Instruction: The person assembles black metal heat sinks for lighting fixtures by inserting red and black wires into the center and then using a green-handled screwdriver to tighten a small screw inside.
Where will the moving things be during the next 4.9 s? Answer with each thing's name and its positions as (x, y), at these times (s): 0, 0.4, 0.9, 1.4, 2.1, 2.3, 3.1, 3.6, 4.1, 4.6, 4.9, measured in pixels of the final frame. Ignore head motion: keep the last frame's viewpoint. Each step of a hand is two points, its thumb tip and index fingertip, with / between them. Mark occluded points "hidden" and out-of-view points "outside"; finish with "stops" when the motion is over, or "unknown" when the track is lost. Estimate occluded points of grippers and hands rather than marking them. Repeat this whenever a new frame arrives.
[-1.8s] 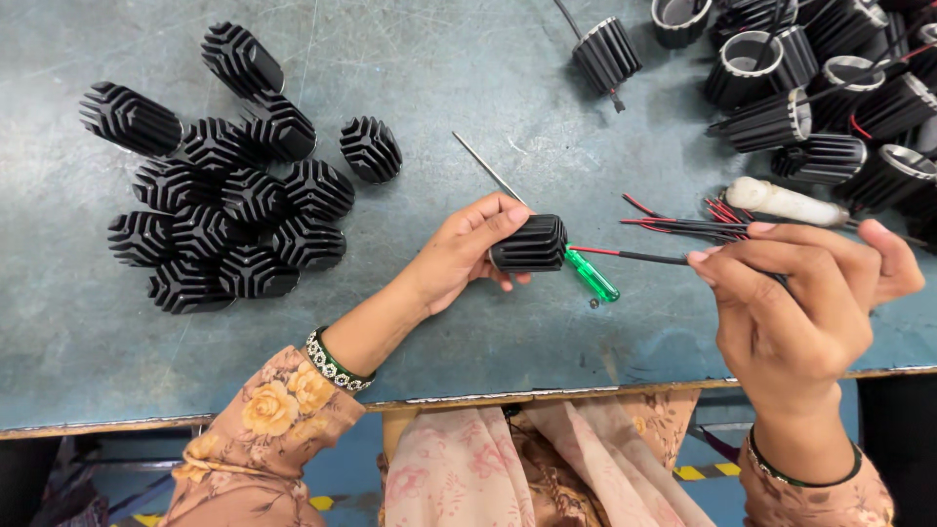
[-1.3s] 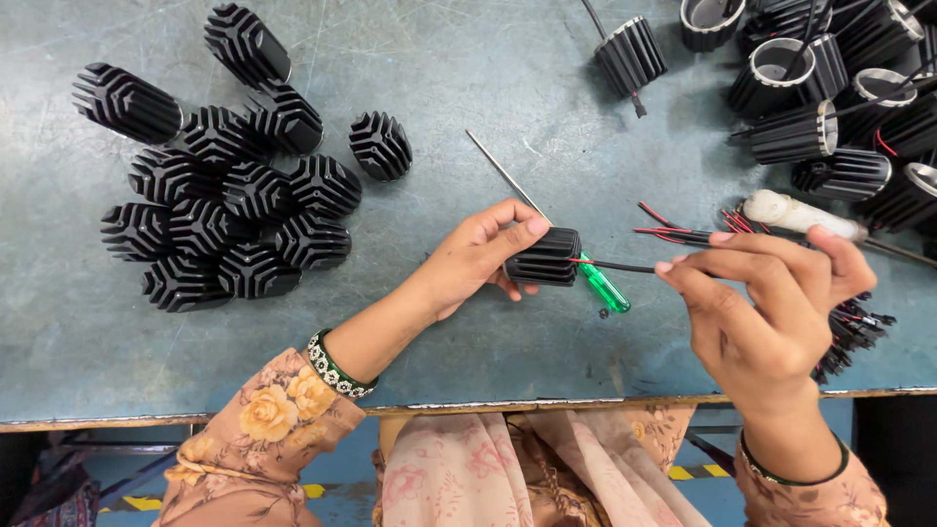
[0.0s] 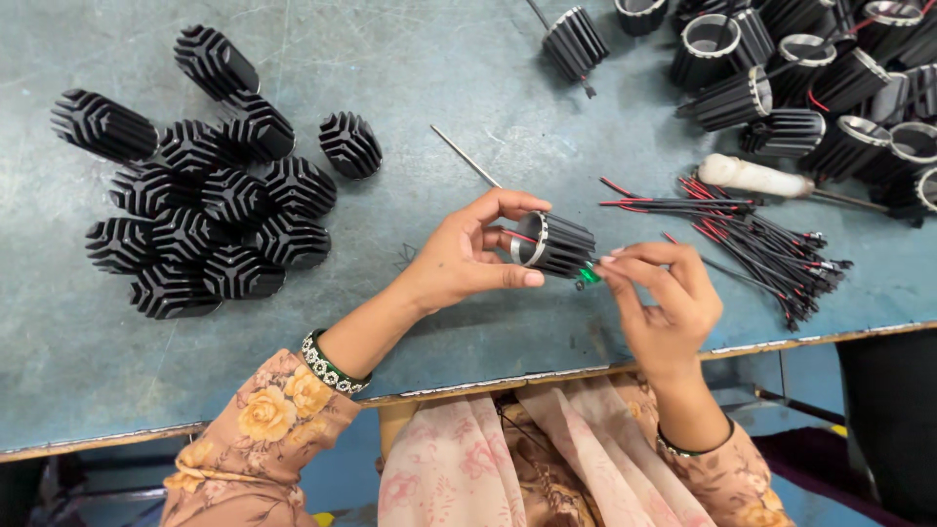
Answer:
black finned heat sink: (553, 244) (596, 254) (596, 257) (663, 224) (638, 71) stops
red and black wire: (524, 239) (532, 211) (624, 184) (722, 155) (618, 69) stops
green-handled screwdriver: (505, 192) (505, 192) (505, 192) (505, 192) (505, 192) (544, 227) (818, 366) (696, 360) (673, 338) (574, 276) (626, 294)
black finned heat sink: (350, 145) (350, 145) (350, 145) (350, 145) (369, 139) (461, 193) (516, 274) (523, 280) (521, 282) stops
left hand: (533, 286)/(540, 211) (558, 287)/(554, 235) (550, 282)/(548, 225) (535, 261)/(516, 159) (399, 171)/(360, 88) (470, 228)/(463, 167) (514, 303)/(545, 261) (516, 312)/(552, 230) (513, 311)/(552, 234) (505, 316)/(552, 233) (503, 318)/(550, 233)
right hand: (605, 268)/(614, 262) (604, 282)/(607, 216) (562, 270)/(570, 262) (651, 192)/(663, 196) (634, 170)/(671, 145) (597, 272)/(615, 250) (878, 420)/(891, 417) (815, 458)/(860, 473) (837, 510)/(843, 469) (692, 296)/(674, 286) (900, 322)/(785, 288)

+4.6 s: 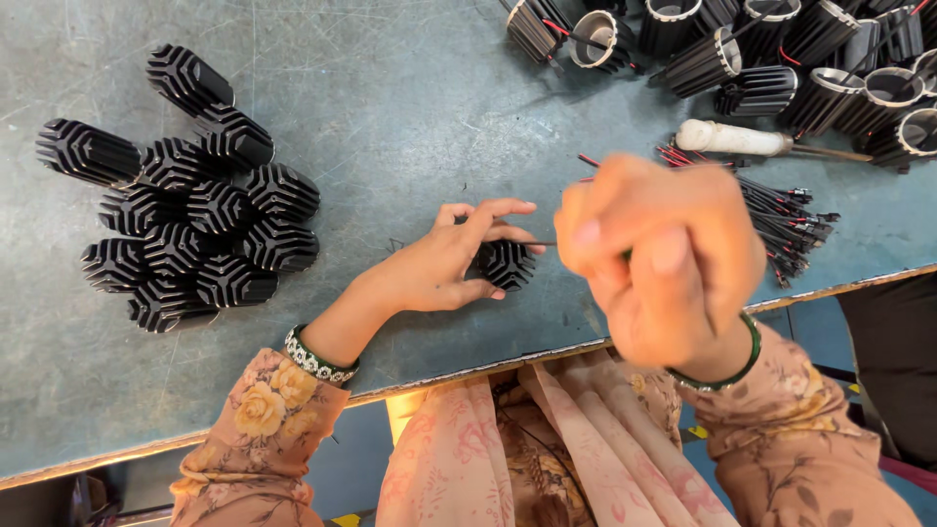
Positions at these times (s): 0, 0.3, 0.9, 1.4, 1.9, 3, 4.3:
green-handled screwdriver: (545, 243) (587, 250) (545, 228) (534, 215) hidden (535, 256) (603, 346)
black finned heat sink: (505, 263) (503, 263) (503, 261) (502, 260) (503, 259) (488, 260) (508, 285)
left hand: (496, 297)/(532, 209) (494, 299)/(531, 210) (494, 297)/(529, 209) (494, 295)/(527, 209) (496, 296)/(525, 210) (485, 303)/(508, 207) (521, 308)/(538, 259)
right hand: (643, 242)/(631, 237) (838, 240)/(733, 224) (684, 224)/(605, 220) (666, 190)/(587, 195) (613, 173)/(553, 172) (638, 191)/(562, 197) (804, 459)/(771, 464)

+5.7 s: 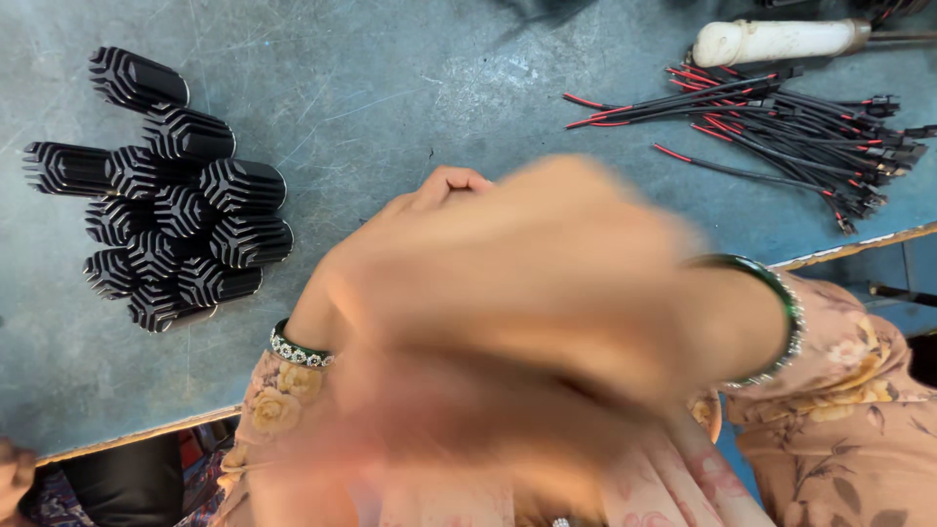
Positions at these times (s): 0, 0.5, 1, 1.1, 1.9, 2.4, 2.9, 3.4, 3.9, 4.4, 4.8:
green-handled screwdriver: hidden hidden hidden hidden (536, 346) (330, 244) (469, 345) (542, 324) (495, 308) (400, 275) (407, 285)
left hand: (519, 223)/(524, 176) (468, 272)/(483, 184) (464, 266)/(478, 182) (467, 271)/(479, 181) (471, 263)/(493, 198) (478, 244)/(472, 211) (471, 252)/(473, 216) (468, 258)/(474, 226) (474, 254)/(479, 224) (479, 265)/(480, 193) (484, 248)/(488, 199)
right hand: (369, 223)/(385, 268) (646, 299)/(565, 352) (484, 392)/(483, 383) (449, 407)/(449, 393) outside/(658, 481) (37, 11)/(237, 116) (600, 497)/(614, 448) (616, 439)/(637, 417) (438, 308)/(510, 336) (458, 234)/(516, 280) (389, 260)/(456, 297)

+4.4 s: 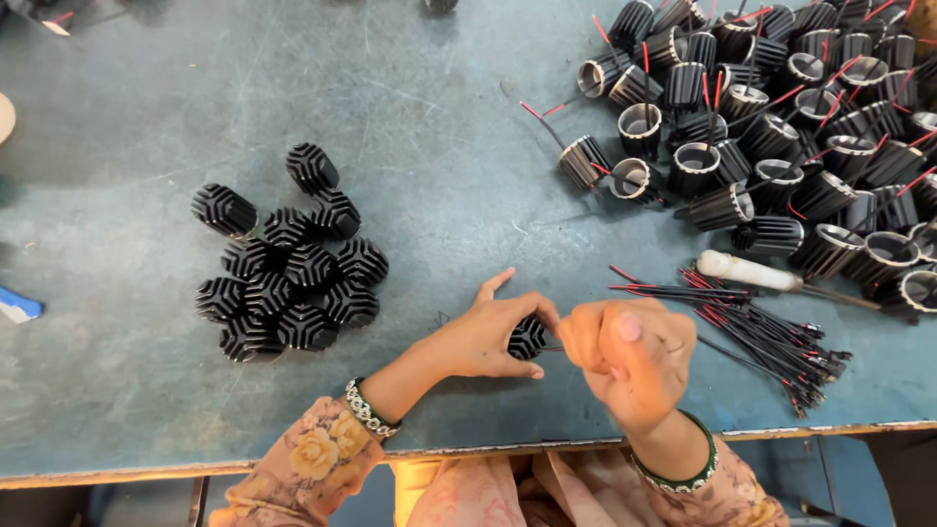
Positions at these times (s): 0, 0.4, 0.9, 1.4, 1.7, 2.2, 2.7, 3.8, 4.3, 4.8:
green-handled screwdriver: (556, 348) (550, 359) (542, 371) (549, 373) (560, 372) (577, 371) (593, 370) hidden hidden hidden
black finned heat sink: (527, 337) (525, 349) (536, 355) (530, 362) (540, 354) (551, 368) (555, 359) (542, 400) (562, 352) (541, 347)
left hand: (537, 381)/(554, 326) (547, 367)/(558, 331) (548, 372)/(546, 355) (550, 376)/(548, 355) (561, 369)/(558, 338) (567, 402)/(593, 367) (598, 399)/(568, 347) (557, 435)/(544, 406) (588, 360)/(577, 330) (593, 361)/(591, 377)
right hand: (630, 326)/(627, 374) (582, 330)/(585, 374) (611, 357)/(613, 392) (620, 344)/(627, 383) (612, 335)/(620, 377) (627, 434)/(622, 431) (707, 353)/(684, 387) (574, 461)/(589, 435) (655, 314)/(637, 351) (610, 358)/(596, 386)

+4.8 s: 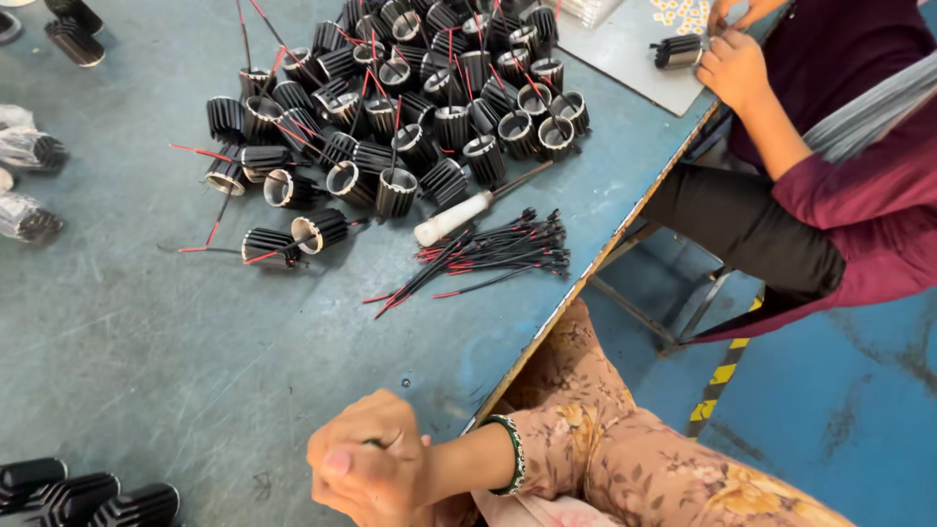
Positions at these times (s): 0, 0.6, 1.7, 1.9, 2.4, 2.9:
black finned heat sink: (353, 451) (331, 467) (299, 504) (300, 502) (304, 518) (328, 490)
left hand: (360, 452)/(379, 458) (348, 489)/(307, 472) (331, 486)/(255, 508) (330, 491)/(261, 509) (342, 500)/(262, 521) (360, 494)/(277, 514)
right hand: (333, 467)/(366, 480) outside (323, 469)/(344, 491) (304, 468)/(333, 487) outside outside

